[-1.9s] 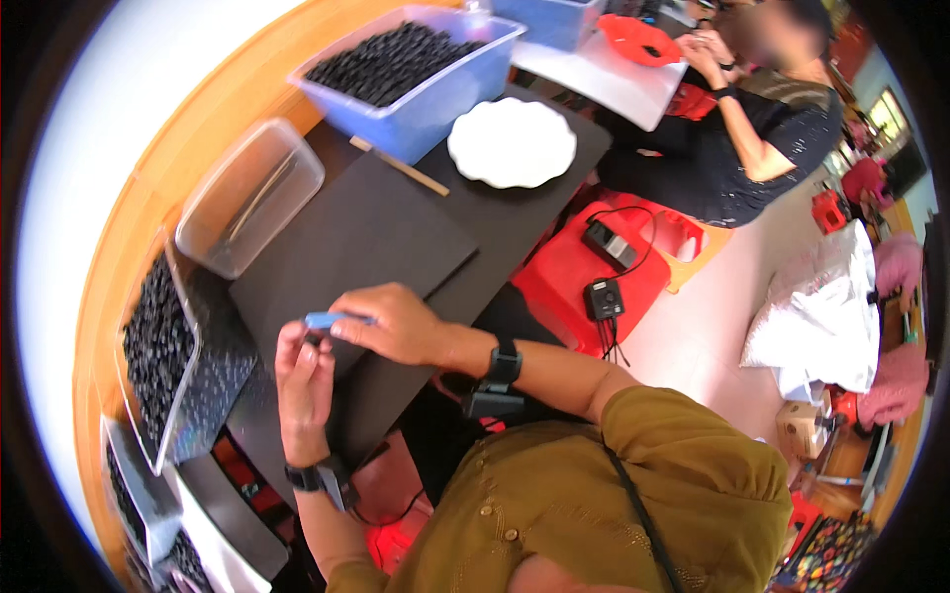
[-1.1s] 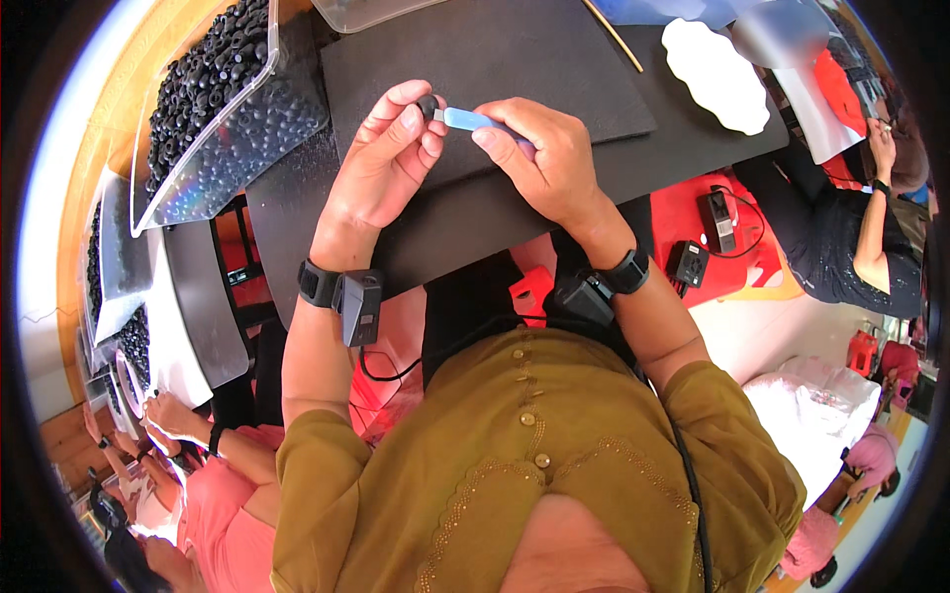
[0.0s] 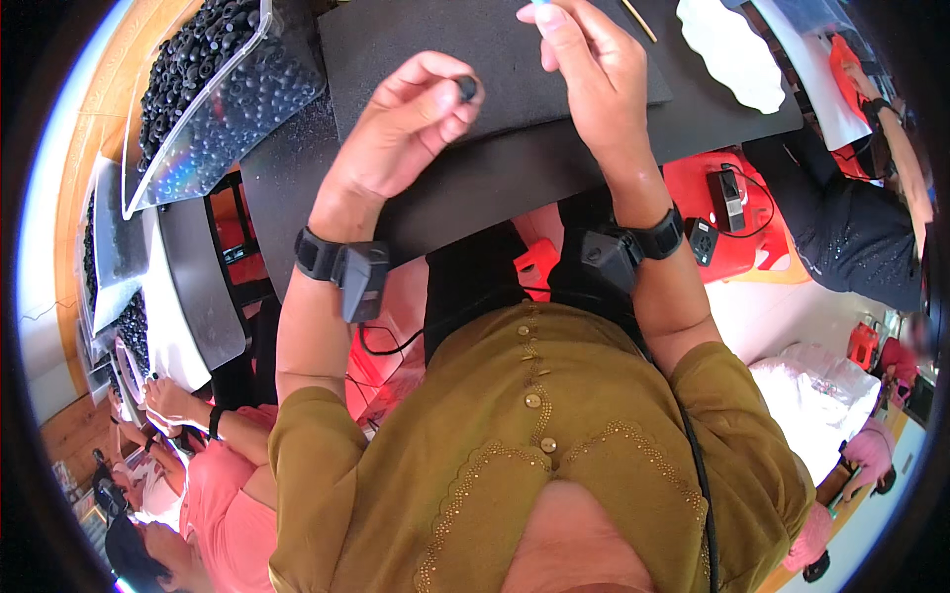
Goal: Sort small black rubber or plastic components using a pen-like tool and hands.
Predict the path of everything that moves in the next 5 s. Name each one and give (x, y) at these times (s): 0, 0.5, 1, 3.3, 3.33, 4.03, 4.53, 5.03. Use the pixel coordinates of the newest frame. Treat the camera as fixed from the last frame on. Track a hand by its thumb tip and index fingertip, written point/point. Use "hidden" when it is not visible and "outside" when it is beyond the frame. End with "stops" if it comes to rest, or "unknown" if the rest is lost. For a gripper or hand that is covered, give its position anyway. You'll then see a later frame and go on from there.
light blue craft knife: (543, 3) (494, 49) (484, 67) hidden hidden (479, 40) (501, 59) (482, 85)
small black rubber cap: (465, 87) (452, 81) (451, 94) (423, 74) (422, 77) (430, 73) (436, 71) (427, 67)
left hand: (448, 94)/(461, 84) (418, 77)/(445, 70) (423, 78)/(448, 80) (406, 74)/(415, 73) (405, 73)/(415, 71) (413, 77)/(431, 63) (407, 70)/(429, 60) (394, 74)/(418, 48)
right hand: (540, 14)/(532, 18) (457, 90)/(452, 63) (455, 106)/(455, 84) (521, 11)/(525, 2) (526, 11)/(526, 9) (441, 78)/(454, 72) (469, 81)/(472, 66) (481, 101)/(490, 87)

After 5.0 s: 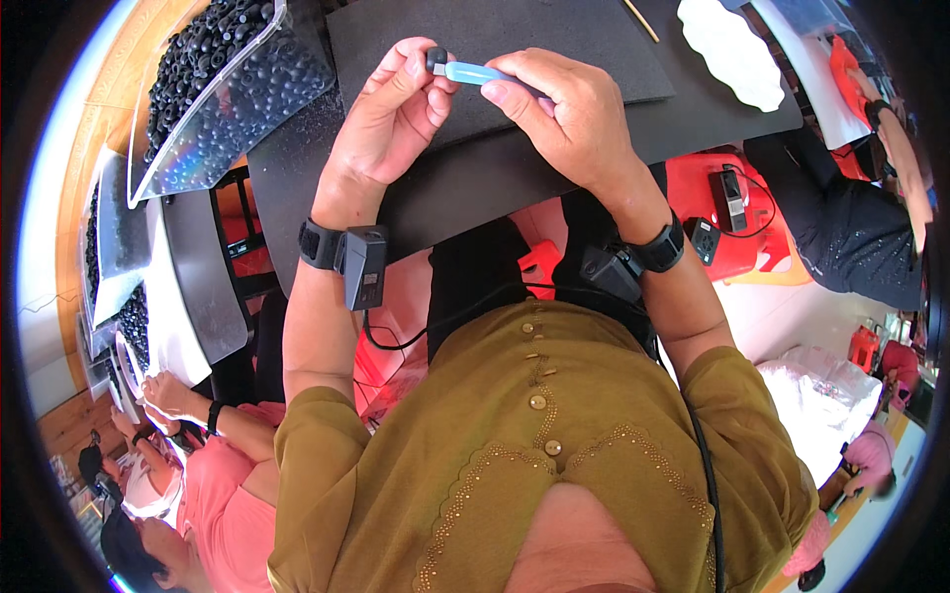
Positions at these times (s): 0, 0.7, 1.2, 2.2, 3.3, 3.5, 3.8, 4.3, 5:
light blue craft knife: (490, 77) (493, 54) (506, 48) (548, 51) (541, 58) (540, 50) (535, 53) (577, 51) (577, 51)
small black rubber cap: (436, 59) (464, 84) (443, 67) hidden hidden hidden hidden hidden hidden
white scalloped plate: (730, 52) (730, 52) (730, 52) (730, 52) (730, 52) (730, 52) (730, 52) (722, 45) (740, 72)
left hand: (405, 65)/(428, 41) (433, 76)/(444, 68) (425, 69)/(436, 60) (199, 25)/(193, 15) (189, 43)/(188, 32) outside outside (583, 23)/(595, 0) outside
right hand: (490, 92)/(498, 80) (495, 67)/(507, 61) (482, 74)/(499, 43) (544, 60)/(552, 51) (540, 66)/(546, 59) (544, 63)/(549, 51) (544, 68)/(547, 58) (745, 43)/(765, 25) (789, 81)/(781, 72)

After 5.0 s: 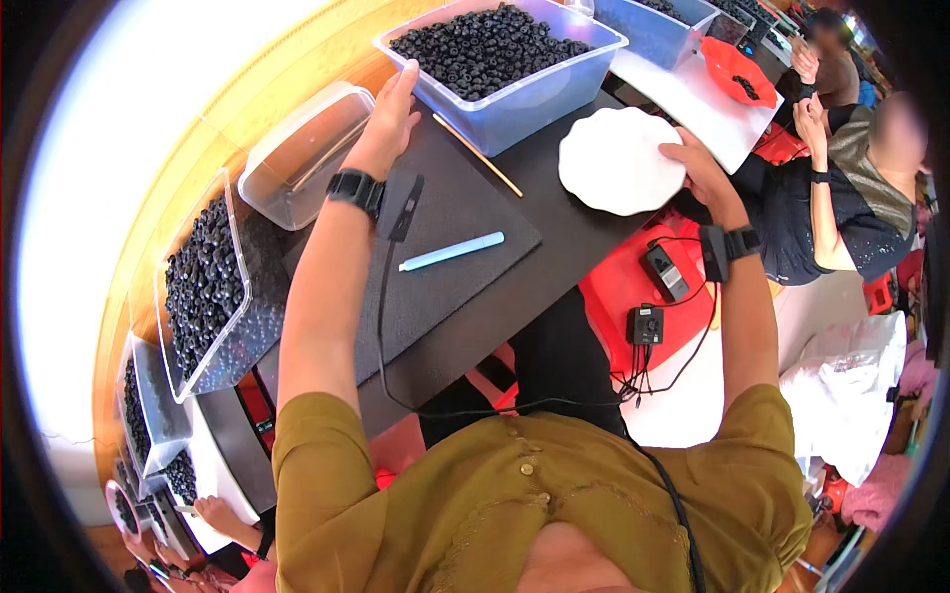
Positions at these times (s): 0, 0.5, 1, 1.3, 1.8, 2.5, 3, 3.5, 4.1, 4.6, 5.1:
white scalloped plate: (622, 160) (591, 14) (572, 29) (584, 33) (570, 36) (562, 47) (543, 51) (503, 53) (495, 50) (503, 24) (525, 15)
blue plastic bin of black parts: (500, 74) (489, 78) (501, 61) (517, 61) (509, 63) (493, 70) (485, 68) (475, 66) (474, 69) (482, 71) (491, 88)
pile of small black rubber parts: hidden hidden hidden hidden hidden hidden hidden (468, 49) (475, 42) (494, 17) (518, 12)
left hand: (410, 63)/(409, 74) (408, 57)/(405, 46) (412, 32)/(401, 34) (443, 8)/(427, 10) (438, 25)/(416, 25) (425, 52)/(408, 57) (417, 49)/(408, 57) (410, 51)/(407, 56) (396, 61)/(405, 60) (391, 65)/(400, 65) (403, 66)/(416, 66)
right hand: (664, 144)/(658, 136) (655, 19)/outside (589, 19)/(605, 4) (610, 25)/(618, 16) (588, 27)/(591, 21) (568, 36)/(572, 20) (540, 40)/(527, 37) (528, 37)/(515, 37) (531, 30)/(522, 29) (550, 8)/(538, 1) outside

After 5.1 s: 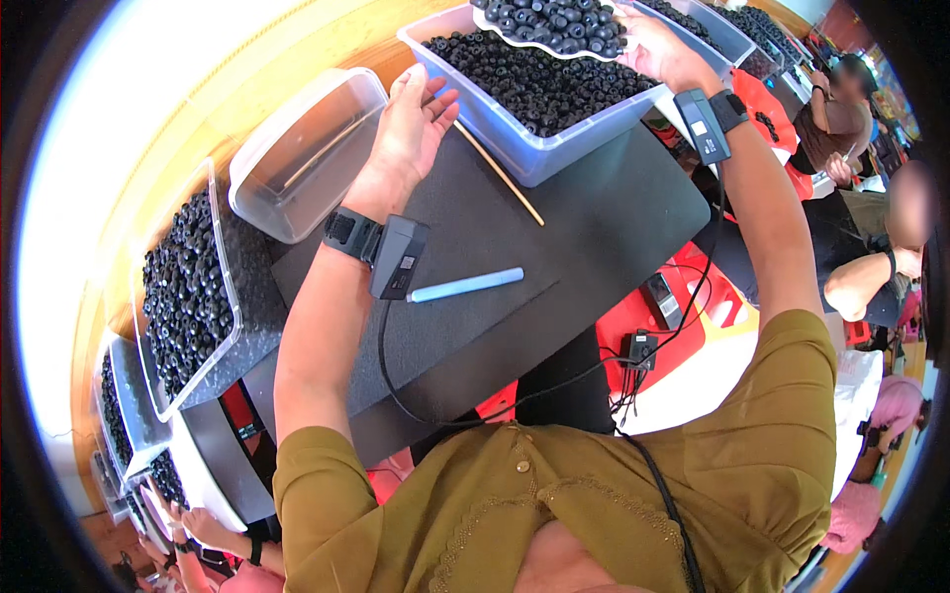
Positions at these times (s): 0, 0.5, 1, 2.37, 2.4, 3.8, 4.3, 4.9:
light blue craft knife: (466, 285) (466, 285) (446, 314) (412, 338) (413, 338) (401, 332) (399, 342) (399, 342)
white scalloped plate: (549, 21) (526, 65) (401, 170) (451, 194) (454, 191) (693, 163) hidden hidden
pile of small black rubber parts: (549, 19) (518, 72) (389, 178) (386, 248) (386, 247) (394, 260) stops
left hand: (415, 67)/(428, 67) (406, 235)/(407, 207) (435, 318)/(433, 305) (403, 342)/(398, 330) (403, 341)/(398, 329) (386, 337)/(381, 330) (479, 455)/(489, 439) (541, 445)/(539, 432)
right hand: (602, 11)/(590, 4) (524, 10)/(491, 7) (445, 139)/(426, 118) (438, 182)/(425, 175) (439, 179)/(426, 171) (722, 180)/(738, 155) (692, 191)/(715, 171) (647, 178)/(668, 164)

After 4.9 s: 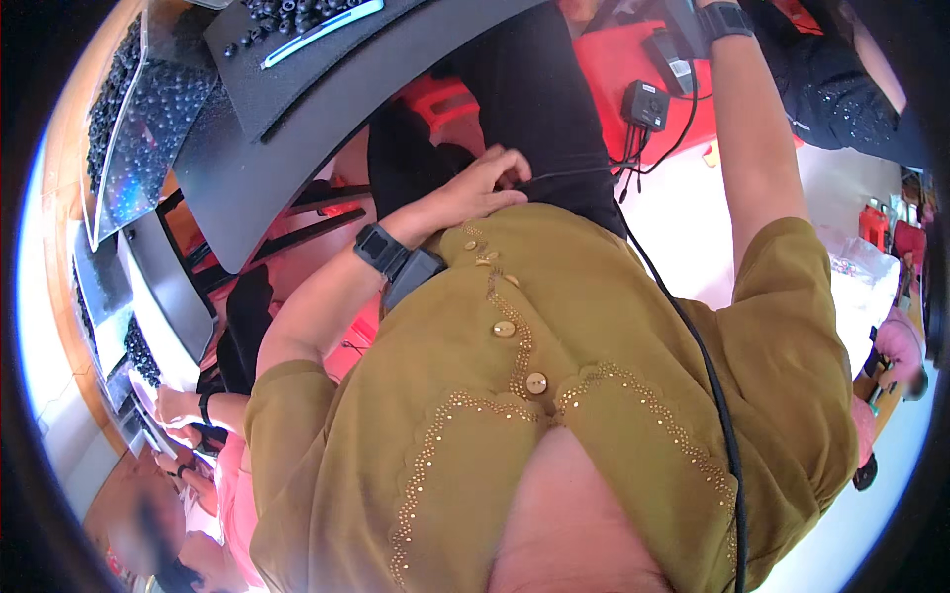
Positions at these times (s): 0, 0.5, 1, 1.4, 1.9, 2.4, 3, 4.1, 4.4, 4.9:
light blue craft knife: (322, 30) (322, 30) (322, 30) (322, 30) (322, 30) (322, 30) (306, 37) (300, 38) (299, 54) (307, 9)
small black rubber cap: hidden hidden (497, 172) (470, 155) (427, 132) (372, 105) (220, 113) (196, 152) (202, 159) (229, 103)
left hand: (526, 196)/(524, 179) (500, 216)/(510, 203) (484, 165)/(497, 151) (473, 115)/(496, 99) (465, 125)/(482, 108) (358, 115)/(372, 100) (213, 129)/(216, 110) (197, 171)/(183, 141) (203, 176)/(189, 151) (235, 111)/(224, 92)
right hand: outside outside (585, 48)/(588, 27) (489, 178)/(477, 153) (469, 160)/(460, 144) (376, 121)/(367, 88) (319, 50)/(306, 30) (282, 24)/(279, 40) (282, 39)/(275, 67) (298, 11)/(304, 31)

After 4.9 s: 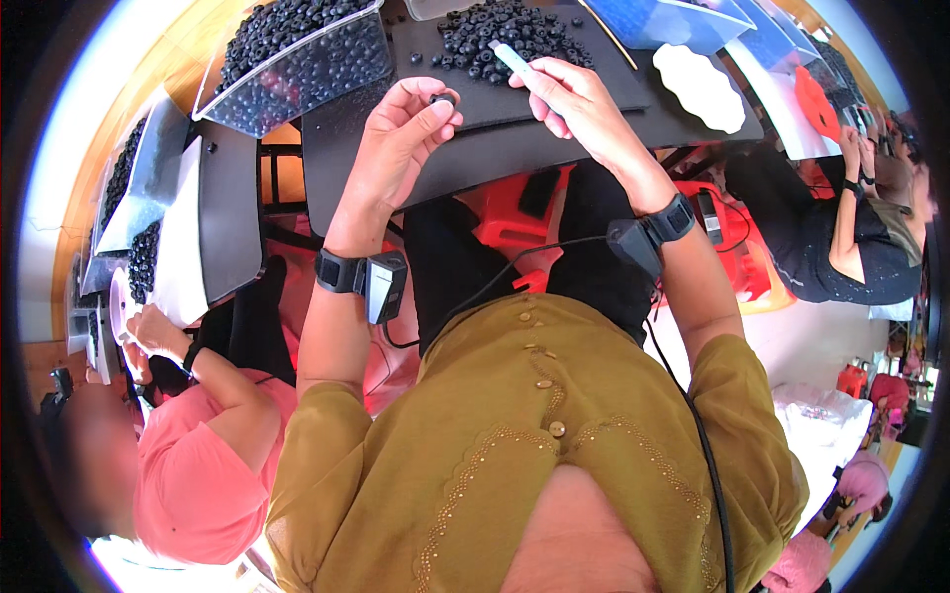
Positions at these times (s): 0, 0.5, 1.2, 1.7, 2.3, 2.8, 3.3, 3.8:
light blue craft knife: (530, 77) (532, 74) (545, 86) (592, 14) outside (539, 16) (548, 14) (544, 21)
small black rubber cap: (444, 99) hidden hidden (465, 8) outside (488, 11) (496, 18) (498, 21)
left hand: (446, 108)/(444, 89) (502, 127)/(532, 63) (468, 86)/(498, 26) (450, 14)/outside outside (475, 14)/(481, 2) (481, 21)/(487, 8) (484, 23)/(491, 12)
right hand: (530, 75)/(514, 90) (537, 56)/(507, 72) (548, 70)/(518, 80) (597, 3)/outside outside (537, 19)/(537, 10) (544, 18)/(546, 8) (540, 23)/(539, 24)

